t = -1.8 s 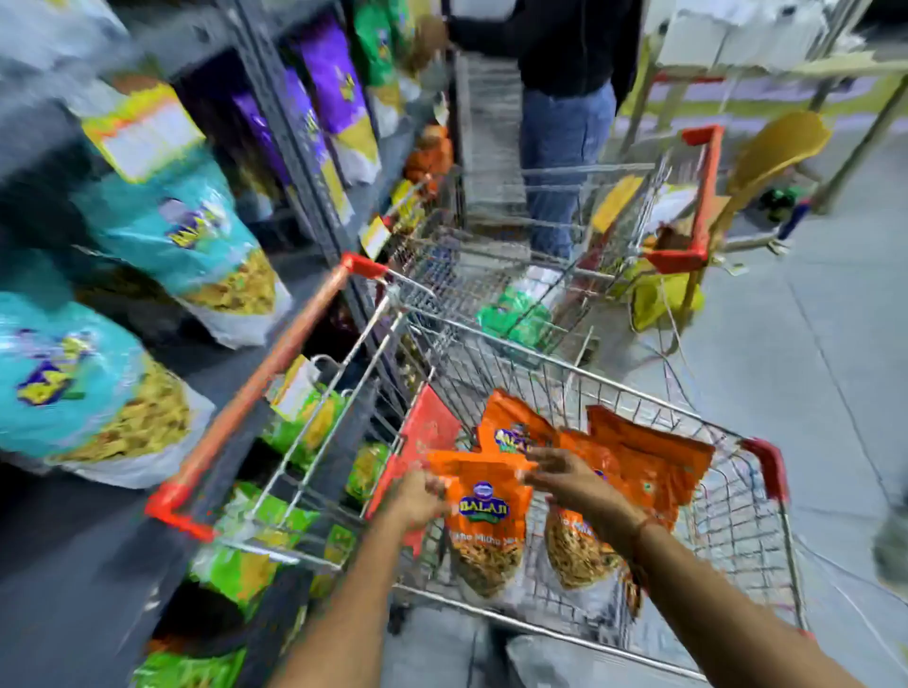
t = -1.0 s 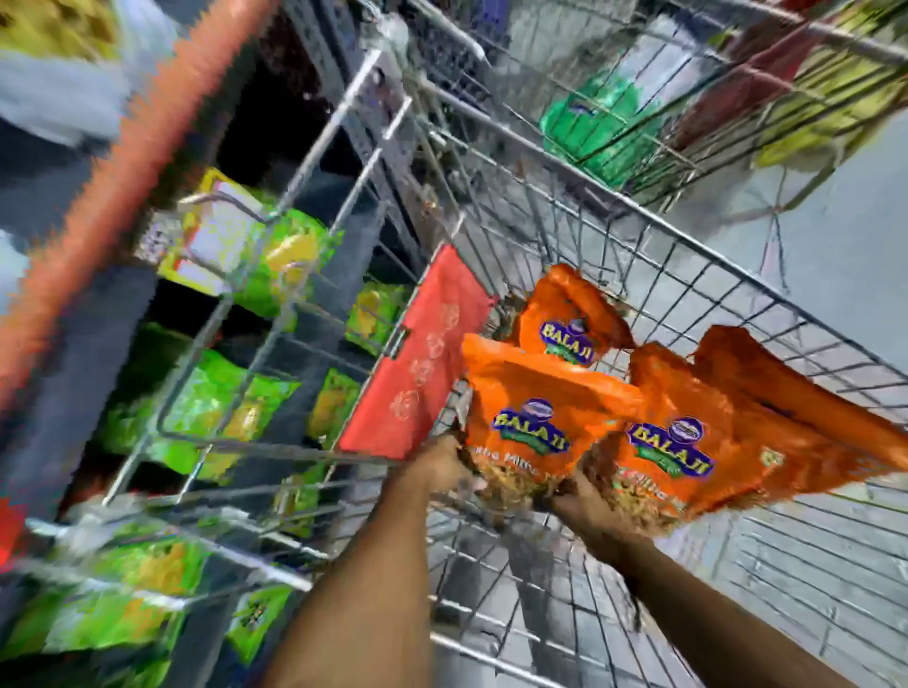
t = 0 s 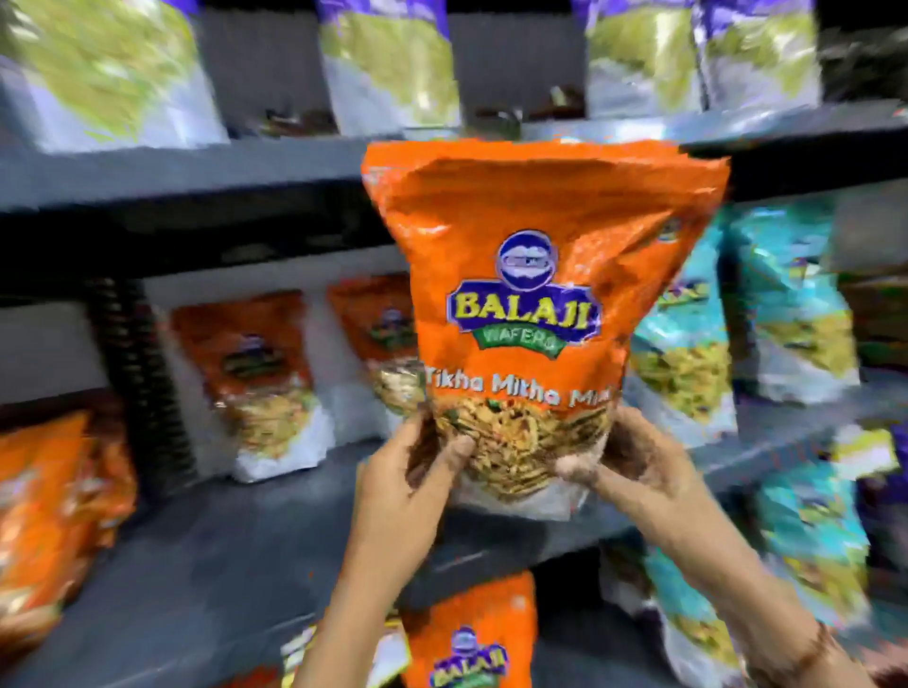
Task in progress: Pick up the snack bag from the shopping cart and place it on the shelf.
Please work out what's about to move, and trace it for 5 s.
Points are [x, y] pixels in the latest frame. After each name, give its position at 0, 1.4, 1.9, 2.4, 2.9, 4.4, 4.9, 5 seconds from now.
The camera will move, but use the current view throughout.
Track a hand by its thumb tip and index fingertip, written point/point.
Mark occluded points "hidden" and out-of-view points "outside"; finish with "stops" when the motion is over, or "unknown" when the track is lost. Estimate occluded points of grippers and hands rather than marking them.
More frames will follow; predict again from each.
orange Balaji snack bag: [525, 326] [214, 415] [205, 417] stops
orange Balaji snack bag: outside outside outside outside outside [570, 330] [415, 359] [412, 358]
left hand: [471, 443]/[471, 422] [192, 477]/[182, 454] [347, 381]/[318, 346] outside outside [498, 435]/[486, 395] [400, 403]/[392, 397] [400, 398]/[391, 396]
right hand: [557, 467]/[558, 425] [245, 465]/[257, 430] [389, 365]/[426, 324] outside unknown

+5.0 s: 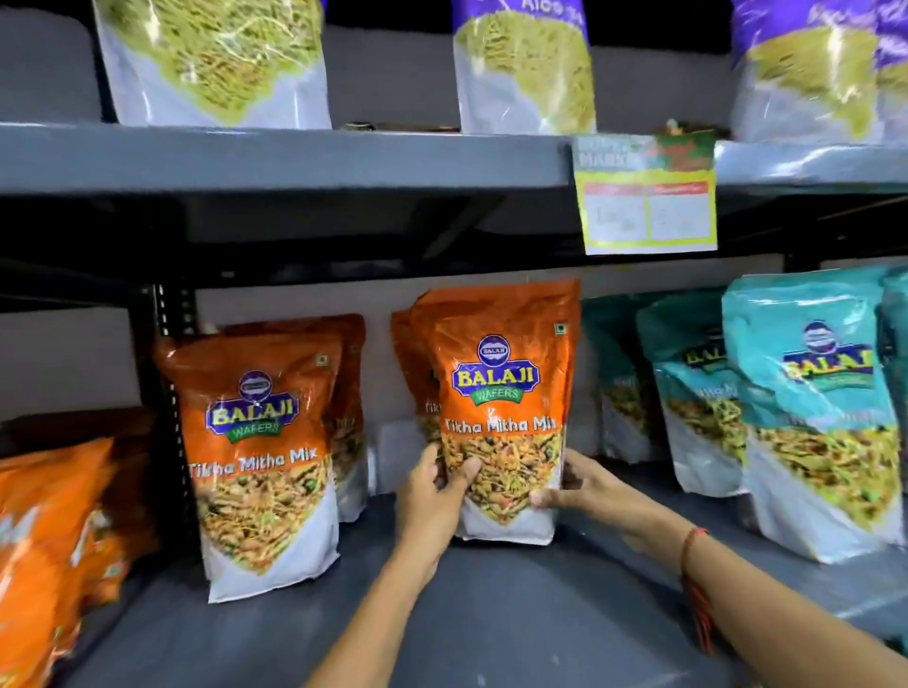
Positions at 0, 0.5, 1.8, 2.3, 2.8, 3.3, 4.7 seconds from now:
orange Balaji snack bag: [502, 411] [490, 417] hidden hidden hidden hidden [524, 411]
orange Balaji snack bag: outside outside outside outside outside outside [417, 453]
left hand: [483, 458]/[470, 454] [483, 459]/[451, 446] outside outside unknown

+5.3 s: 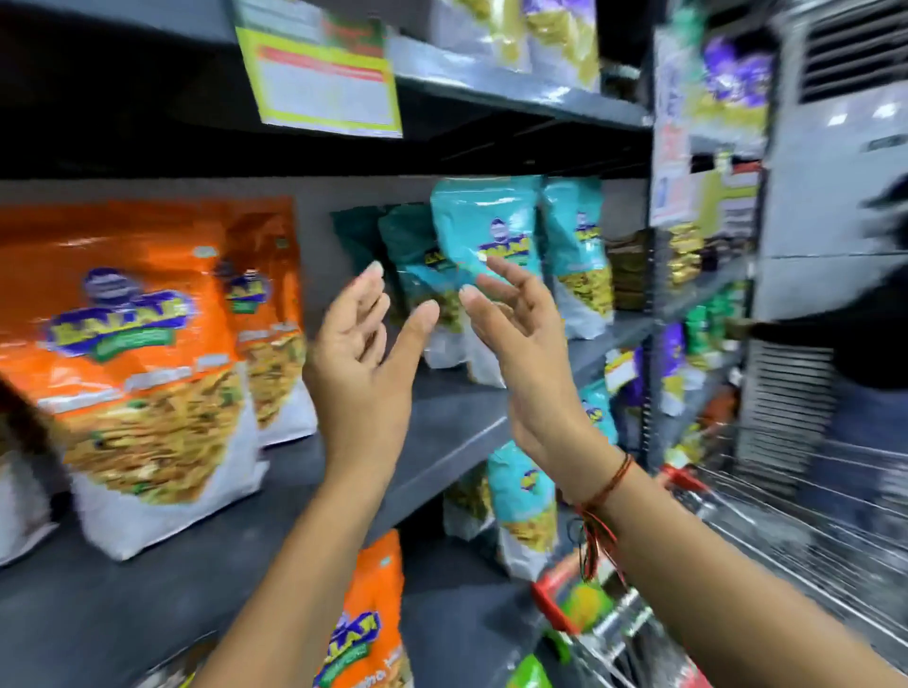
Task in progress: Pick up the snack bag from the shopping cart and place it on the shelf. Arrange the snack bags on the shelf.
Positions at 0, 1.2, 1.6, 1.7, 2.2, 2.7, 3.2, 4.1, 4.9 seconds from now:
orange Balaji snack bag: [17, 475] [17, 475] [17, 475] [17, 475] [17, 475] [17, 475] [17, 475] [17, 475] outside
orange Balaji snack bag: hidden outside outside outside [822, 469] [471, 262] [404, 313] [411, 313] [411, 313]
left hand: [447, 313]/[400, 267] outside outside outside [775, 540]/[741, 493] [463, 364]/[435, 331] [415, 362]/[387, 353] outside outside
right hand: [484, 298]/[499, 265] outside outside outside [815, 584]/[824, 532] [514, 387]/[516, 352] [454, 377]/[454, 370] [163, 383]/[218, 293] outside

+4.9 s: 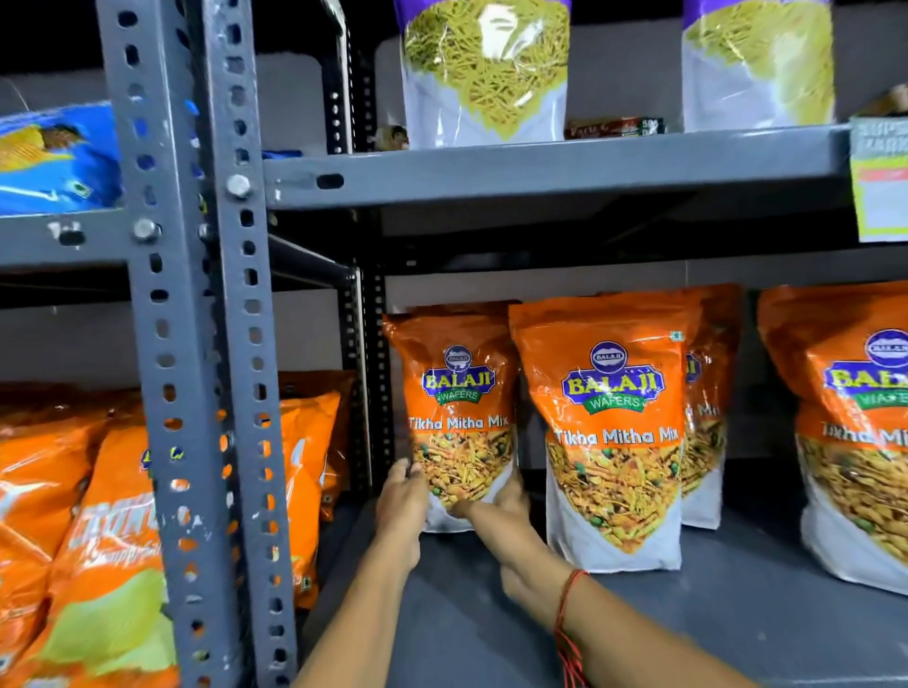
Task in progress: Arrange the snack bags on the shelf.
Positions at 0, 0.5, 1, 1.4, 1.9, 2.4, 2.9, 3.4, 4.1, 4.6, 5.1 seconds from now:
orange Balaji snack bag: [705, 404] [705, 404] [705, 404] [705, 404] [705, 404] [705, 404] [705, 404] [659, 403] [644, 404] [670, 404] [670, 404]
orange Balaji snack bag: [613, 430] [613, 430] [613, 430] [607, 429] [546, 435] [494, 449] stops
left hand: [416, 467]/[412, 461] [440, 465]/[430, 459] [465, 454]/[456, 429] [621, 542]/[577, 497] [548, 571]/[510, 508] [479, 583]/[458, 524] [534, 534]/[477, 465] [690, 491]/[602, 454] [691, 493]/[591, 463] [771, 449]/[711, 413] outside/[853, 510]
right hand: [447, 508]/[483, 464] [463, 497]/[489, 475] [505, 502]/[533, 429] [650, 563]/[653, 481] [584, 596]/[593, 504] [526, 613]/[554, 536] [578, 553]/[609, 469] [688, 517]/[716, 456] [675, 513]/[690, 450] [843, 478]/[872, 432] outside

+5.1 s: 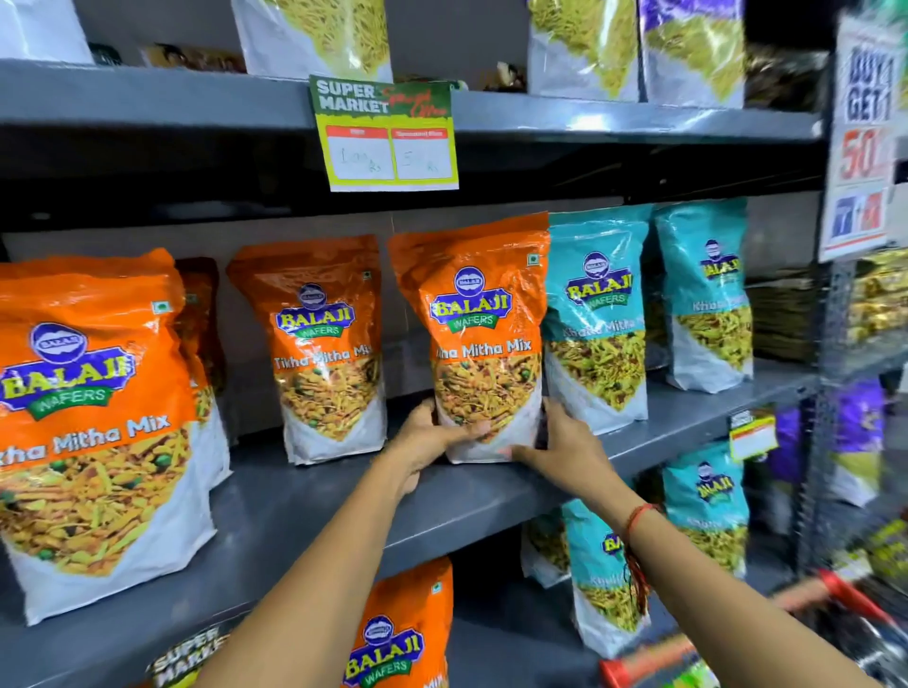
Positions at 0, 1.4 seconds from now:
orange Balaji snack bag: [480, 340] [330, 374]
left hand: [499, 430]/[467, 409] [352, 490]/[280, 449]
right hand: [505, 451]/[533, 412] [380, 482]/[415, 399]

